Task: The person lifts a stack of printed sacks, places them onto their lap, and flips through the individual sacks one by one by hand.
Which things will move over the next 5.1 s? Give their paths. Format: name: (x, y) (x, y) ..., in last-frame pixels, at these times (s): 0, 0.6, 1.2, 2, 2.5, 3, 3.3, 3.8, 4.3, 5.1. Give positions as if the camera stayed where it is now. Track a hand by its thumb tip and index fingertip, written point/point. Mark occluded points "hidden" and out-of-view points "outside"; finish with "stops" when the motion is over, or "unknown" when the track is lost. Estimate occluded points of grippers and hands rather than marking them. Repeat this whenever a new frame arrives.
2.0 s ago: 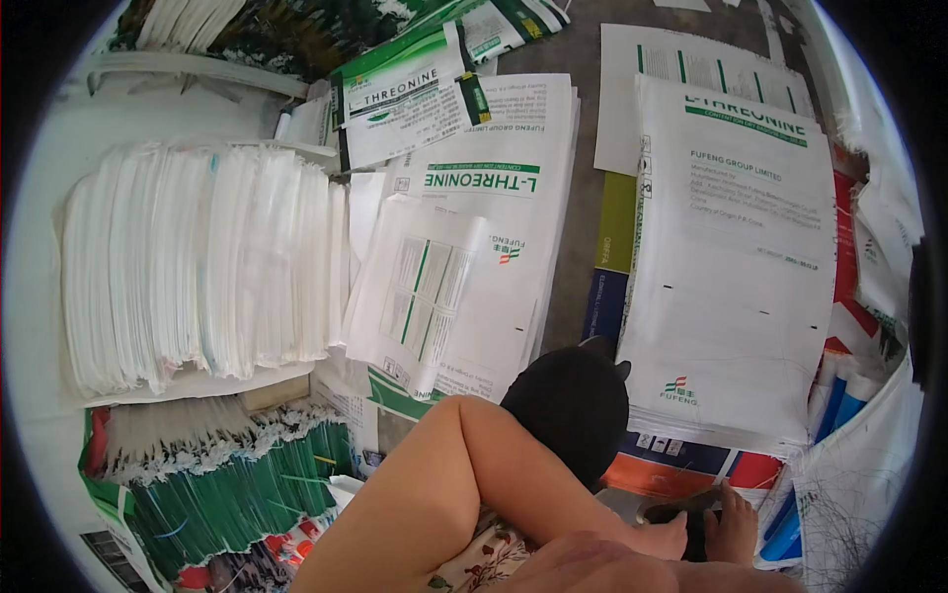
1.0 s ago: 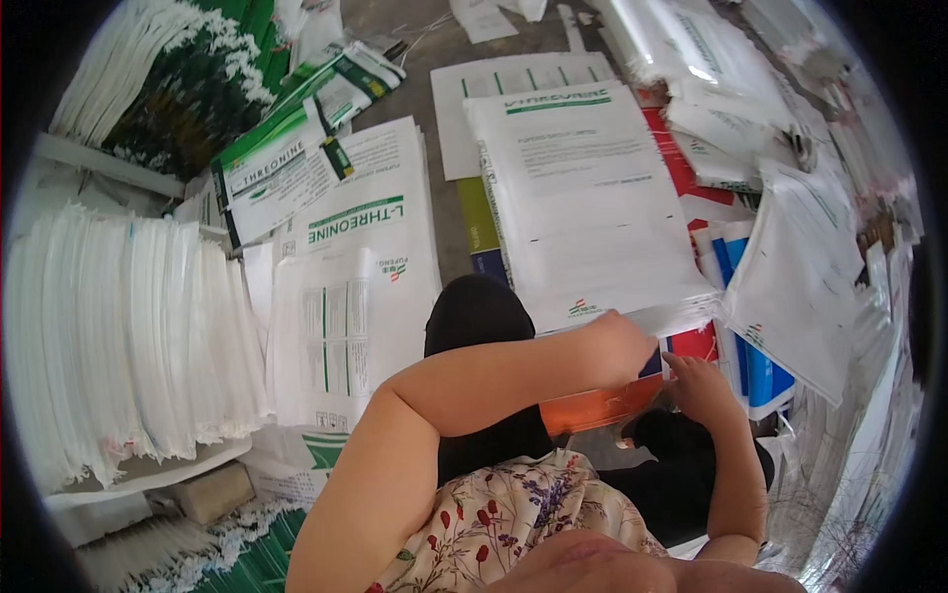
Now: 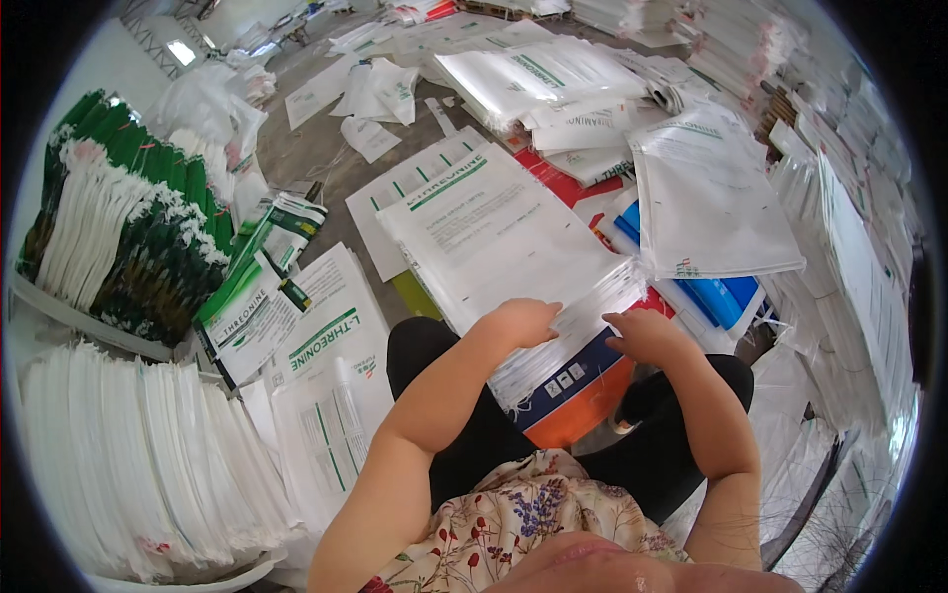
green and white printed sacks: (252, 319) (252, 319) (252, 319) (252, 319) (252, 319) (252, 319) (252, 319) (252, 319) (289, 290) (264, 227)
left hand: (554, 340)/(556, 309) (547, 339)/(548, 308) (491, 363)/(488, 352) (284, 351)/(294, 354) (239, 323)/(245, 331) (354, 146)/(365, 165) (315, 150)/(327, 164) (298, 190)/(307, 199) (330, 227)/(341, 233) (307, 225)/(321, 247)
right hand: (610, 345)/(609, 321) (610, 397)/(604, 375) (638, 372)/(628, 366) (661, 220)/(662, 239) (492, 96)/(500, 109) (335, 57)/(340, 63) (294, 112)/(293, 119) (293, 153)/(300, 155) (267, 277)/(254, 276) (260, 184)/(260, 186)

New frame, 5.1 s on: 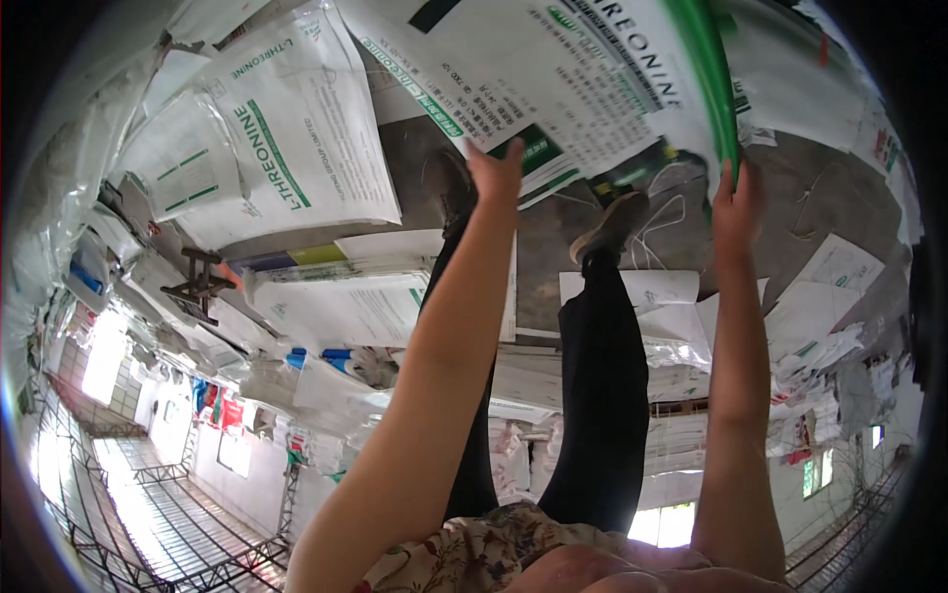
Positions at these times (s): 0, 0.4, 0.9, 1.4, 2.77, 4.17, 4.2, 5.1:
green and white printed sacks: (570, 82) (513, 100) (472, 68) (507, 66) outside stops
left hand: (523, 140)/(468, 130) (446, 116)/(442, 119) (433, 112)/(422, 102) (509, 144)/(495, 131) (352, 302)/(354, 278) outside outside (319, 71)/(318, 82)
right hand: (726, 163)/(731, 151) (571, 150)/(574, 116) (485, 148)/(510, 98) (534, 214)/(542, 140) (629, 235)/(621, 215) unknown

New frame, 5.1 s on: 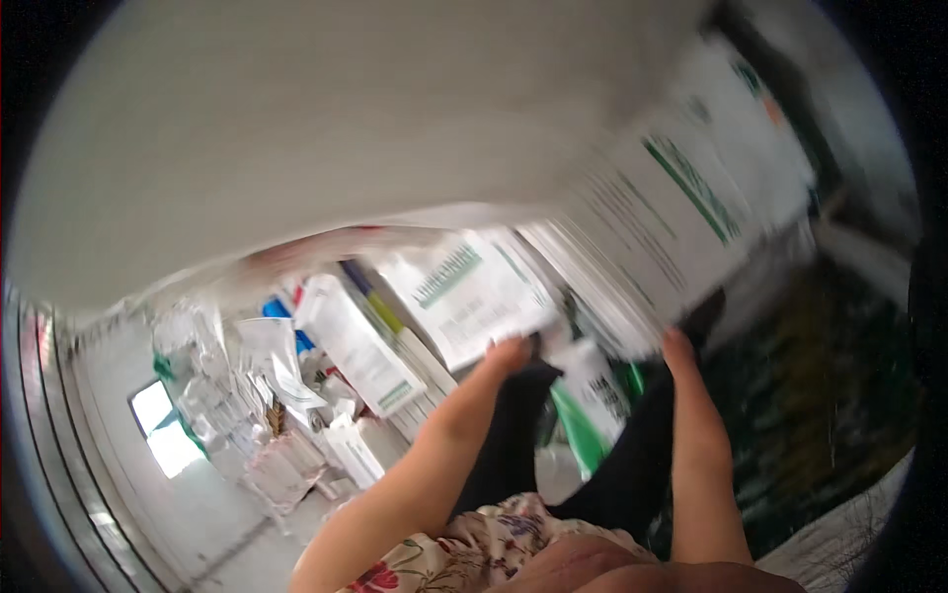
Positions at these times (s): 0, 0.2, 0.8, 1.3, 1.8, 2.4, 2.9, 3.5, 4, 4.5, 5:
left hand: (529, 356)/(521, 340) (473, 359)/(470, 344) (430, 493)/(435, 491) (455, 536)/(458, 528) (452, 537)/(458, 529) (443, 540)/(448, 533) (441, 536)/(446, 527) (447, 532)/(454, 525) (402, 516)/(408, 509) (401, 499)/(407, 493) (411, 506)/(416, 499)
right hand: (662, 332)/(661, 330) (712, 364)/(715, 357) (649, 453)/(657, 433) (562, 495)/(565, 483) (548, 511)/(557, 499) (453, 538)/(455, 527) (526, 522)/(533, 506) (485, 488)/(493, 475) (379, 491)/(383, 480) outside outside

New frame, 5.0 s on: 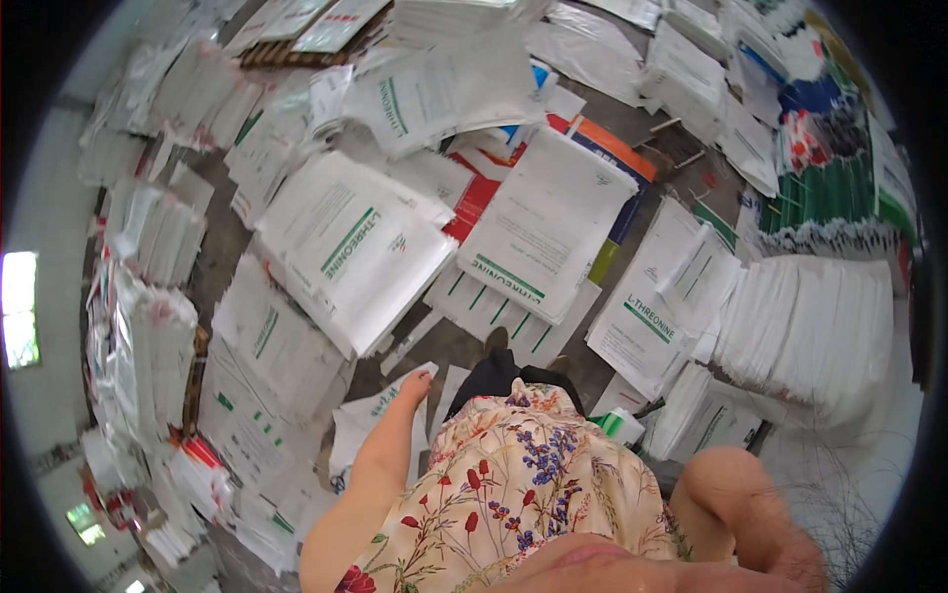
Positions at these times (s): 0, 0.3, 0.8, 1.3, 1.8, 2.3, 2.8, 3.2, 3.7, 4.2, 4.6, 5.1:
left hand: (429, 377)/(428, 371) (420, 353)/(420, 344) (417, 341)/(419, 337) (453, 304)/(452, 299) (570, 230)/(560, 227) (573, 215)/(557, 214) (584, 112)/(576, 115) (590, 42)/(584, 47) (601, 38)/(593, 43) (638, 44)/(627, 50) (694, 51)/(681, 60) (710, 40)/(703, 56)

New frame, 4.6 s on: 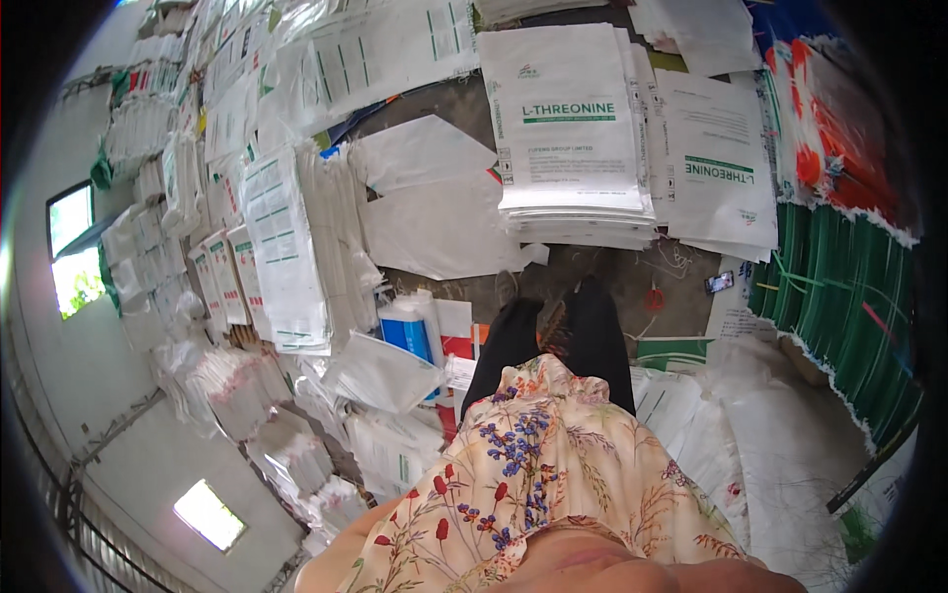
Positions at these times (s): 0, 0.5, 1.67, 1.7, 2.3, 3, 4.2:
stack of white L-Threonine sacks: (569, 130) (569, 130) (575, 183) (586, 187) (577, 181) (579, 173) (573, 192)
left hand: (460, 453)/(464, 440) (451, 485)/(464, 476) (498, 192)/(488, 189) (507, 190)/(495, 188) (502, 196)/(500, 199) (514, 196)/(513, 198) (497, 197)/(503, 204)
right hand: (644, 414)/(643, 411) (641, 391)/(640, 390) (653, 192)/(658, 188) (658, 193)/(664, 189) (632, 185)/(646, 185) (651, 191)/(665, 192) (641, 196)/(650, 201)

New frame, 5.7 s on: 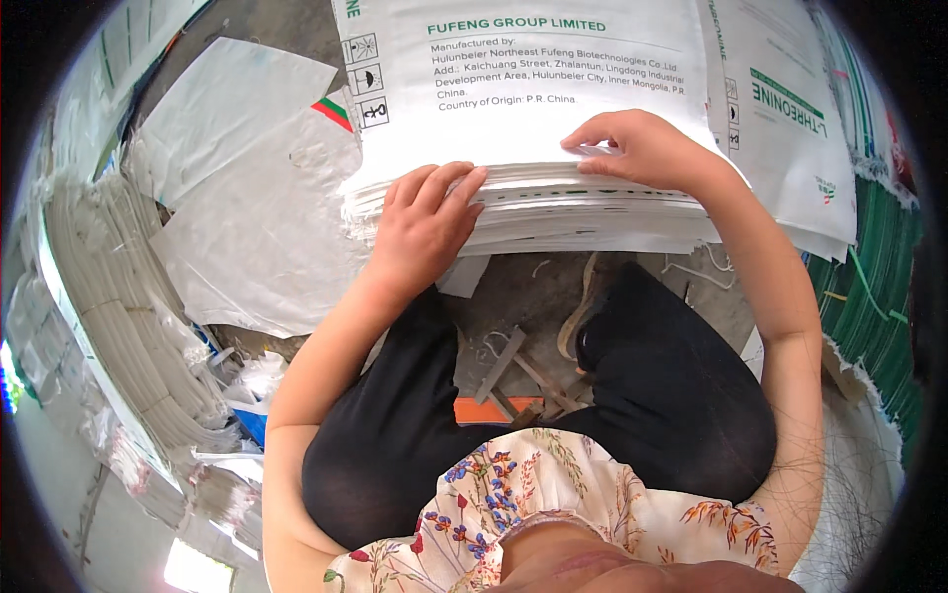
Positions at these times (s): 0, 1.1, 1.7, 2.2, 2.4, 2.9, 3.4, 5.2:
right hand: (587, 167)/(571, 142) (582, 121)/(557, 103) (582, 126)/(551, 111) (583, 146)/(554, 134) (589, 134)/(556, 135) (584, 148)/(554, 134) (588, 145)/(555, 138) (602, 147)/(571, 149)

